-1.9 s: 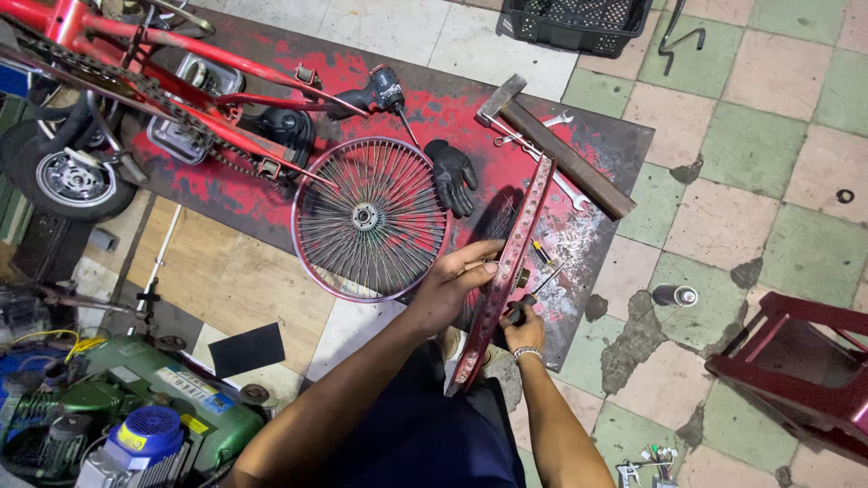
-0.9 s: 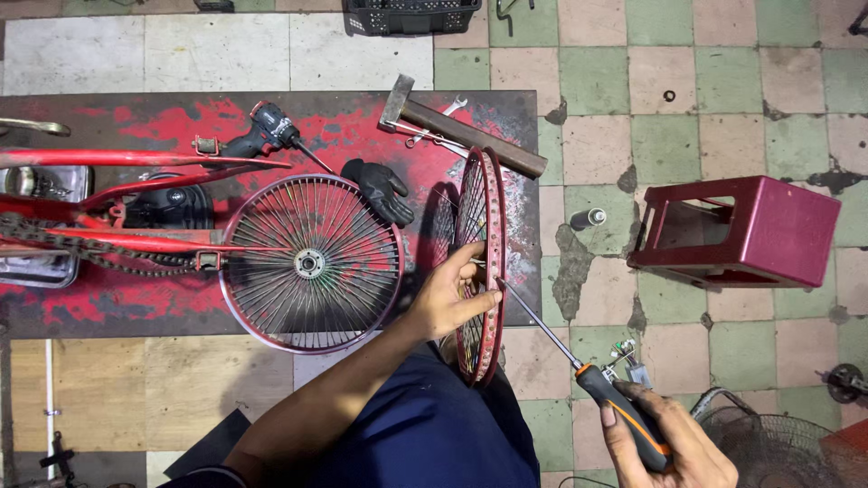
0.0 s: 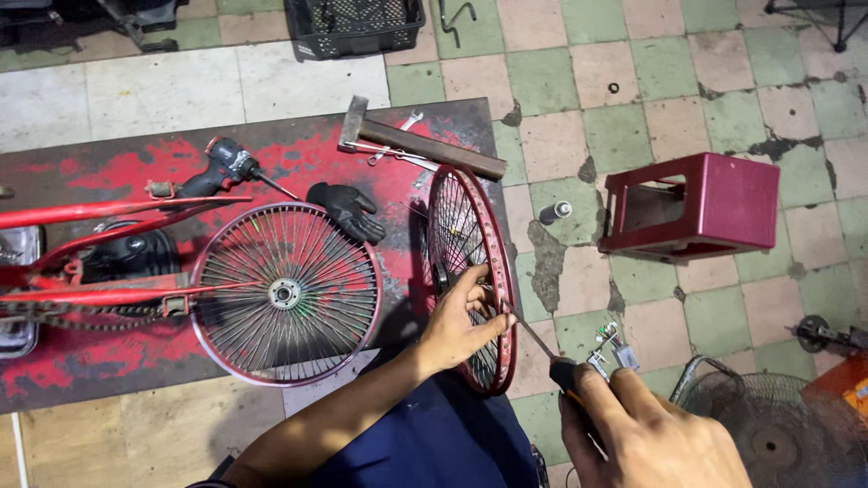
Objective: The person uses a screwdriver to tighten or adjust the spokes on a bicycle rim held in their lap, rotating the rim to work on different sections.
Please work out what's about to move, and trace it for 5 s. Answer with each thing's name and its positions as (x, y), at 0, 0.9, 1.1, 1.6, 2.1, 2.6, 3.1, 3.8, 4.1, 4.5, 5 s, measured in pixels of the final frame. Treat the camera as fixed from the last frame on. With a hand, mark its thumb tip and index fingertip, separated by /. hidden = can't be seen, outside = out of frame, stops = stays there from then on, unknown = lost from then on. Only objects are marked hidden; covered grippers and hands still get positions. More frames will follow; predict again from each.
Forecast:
large orange and black screwdriver: (563, 370) (590, 376) (590, 376) (581, 367) (576, 349) (574, 346) (577, 334) (583, 315) (588, 317) (592, 312) (589, 309)
left hand: (508, 321)/(492, 268) (525, 331)/(512, 292) (523, 332)/(511, 294) (523, 330)/(513, 296) (522, 329)/(510, 294) (519, 320)/(506, 286) (521, 318)/(504, 284) (520, 317)/(504, 272) stops
right hand: (577, 417)/(590, 374) (609, 426)/(609, 384) (607, 419)/(599, 386) (629, 431)/(603, 370) (585, 384)/(591, 321) (581, 392)/(592, 323) (596, 368)/(603, 295) (584, 345)/(601, 260) (582, 335)/(608, 262) (580, 321)/(620, 285) (575, 328)/(605, 237)

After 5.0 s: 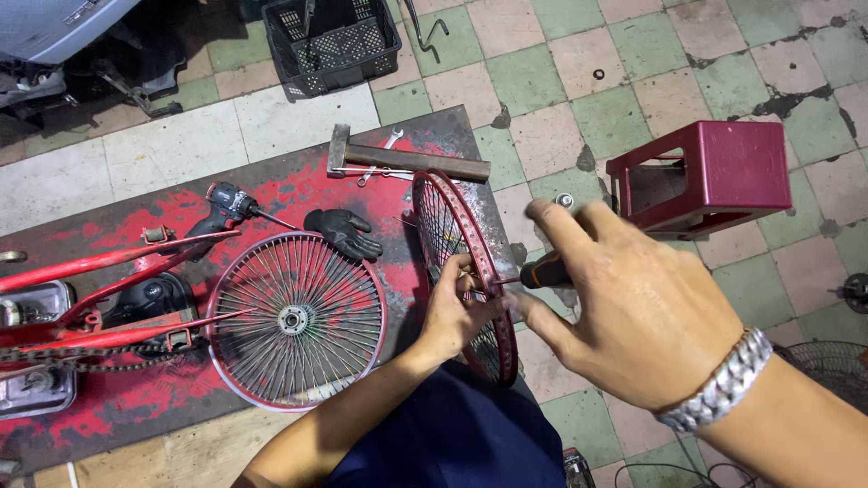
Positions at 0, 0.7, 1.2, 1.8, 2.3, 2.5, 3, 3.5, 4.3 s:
right hand: (526, 295)/(539, 205) (523, 291)/(541, 227) (526, 292)/(563, 244) (522, 286)/(545, 203) (526, 281)/(541, 223) (527, 282)/(570, 257) (515, 289)/(548, 239) (533, 279)/(544, 224) (531, 275)/(568, 231)

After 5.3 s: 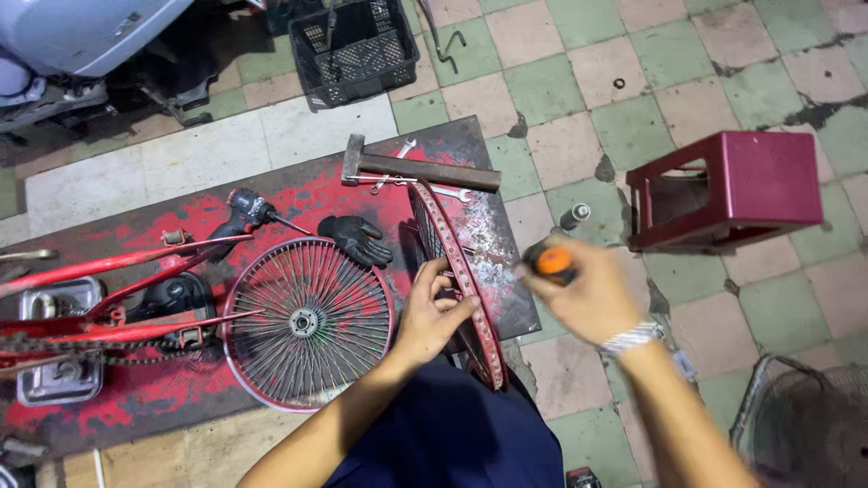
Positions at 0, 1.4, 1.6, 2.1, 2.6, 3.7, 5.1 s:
red bicycle wheel with dark spokes: (456, 283) (479, 291) stops
large orange and black screwdriver: (545, 263) (500, 299) stops
left hand: (477, 300)/(460, 261) (480, 306)/(476, 291) (480, 307)/(476, 292) (484, 303)/(478, 287) (484, 308)/(478, 290) (488, 303)/(478, 290) (485, 302)/(481, 283)
right hand: (518, 272)/(532, 265) (487, 300)/(487, 286) stops

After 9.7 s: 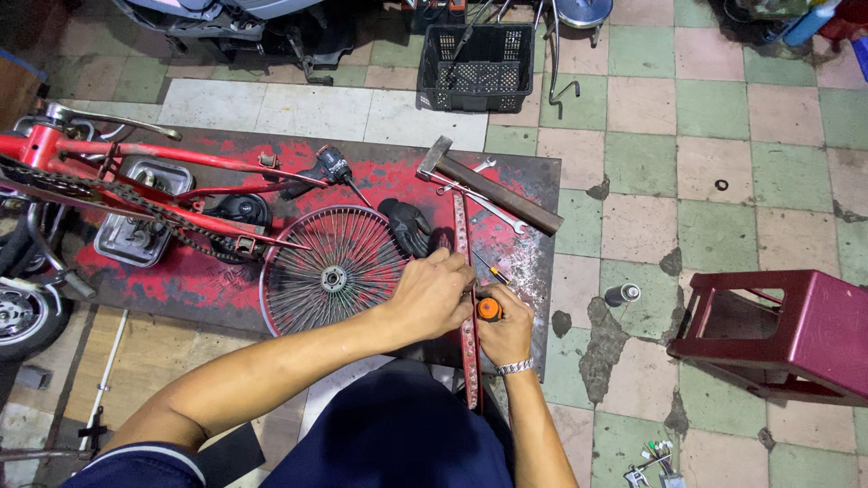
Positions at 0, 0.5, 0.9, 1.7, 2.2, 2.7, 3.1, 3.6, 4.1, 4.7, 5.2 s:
red bicycle wheel with dark spokes: (467, 298) (465, 299) (466, 300) (467, 299) (466, 300) (462, 288) (464, 269) (485, 278) stops
large orange and black screwdriver: (488, 309) (487, 309) (487, 308) (488, 309) (486, 309) (494, 308) (494, 318) (506, 330) stops
small yellow-handled screwdriver: (491, 268) (491, 268) (491, 268) (491, 268) (491, 268) (491, 268) (491, 268) (491, 268) (491, 268) (491, 268) (466, 262)
left hand: (464, 306)/(466, 280) (469, 308)/(463, 285) (469, 307)/(468, 285) (468, 306)/(467, 282) (473, 305)/(466, 288) (410, 259)/(408, 258) (429, 266)/(431, 262) (440, 265)/(440, 258) (455, 258)/(442, 265) (447, 258)/(431, 265) (467, 245)/(453, 251)
right hand: (478, 302)/(481, 291) (475, 305)/(479, 293) (478, 303)/(481, 292) (477, 304)/(482, 292) (478, 303)/(481, 293) (468, 301)/(483, 290) (476, 312)/(490, 294) (488, 321)/(500, 302) (492, 328)/(505, 309) (494, 327)/(506, 309) (489, 324)/(499, 304)

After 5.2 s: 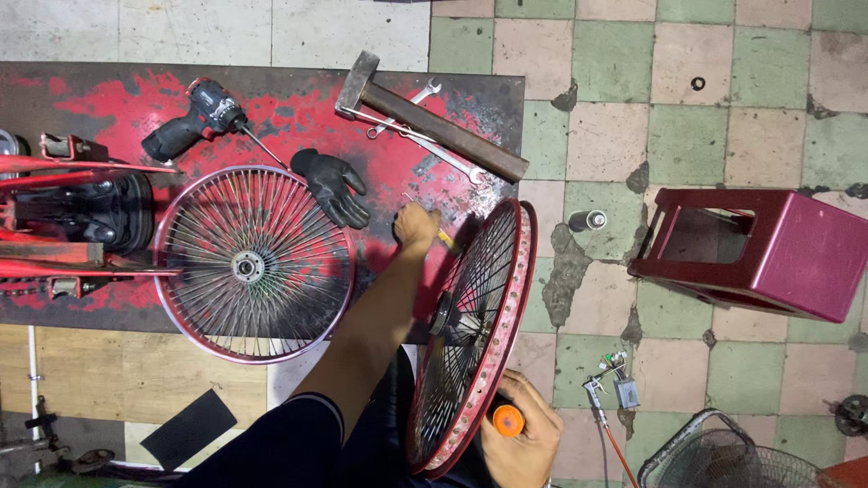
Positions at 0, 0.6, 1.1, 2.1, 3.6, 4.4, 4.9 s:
red bicycle wheel with dark spokes: (472, 338) (477, 333) (470, 332) (463, 335) (446, 326) (446, 318) (444, 315)
large orange and black screwdriver: (506, 418) (512, 414) (504, 396) outside outside outside outside
small yellow-handled screwdriver: (439, 233) (365, 197) stops
left hand: (440, 209)/(422, 215) (413, 206)/(419, 202) (421, 230)/(420, 211) (455, 341)/(461, 321) (448, 336)/(464, 324) (447, 321)/(463, 309) (442, 313)/(455, 302)
right hand: (478, 400)/(491, 375) (485, 396)/(498, 373) (482, 384)/(498, 365) outside outside outside outside

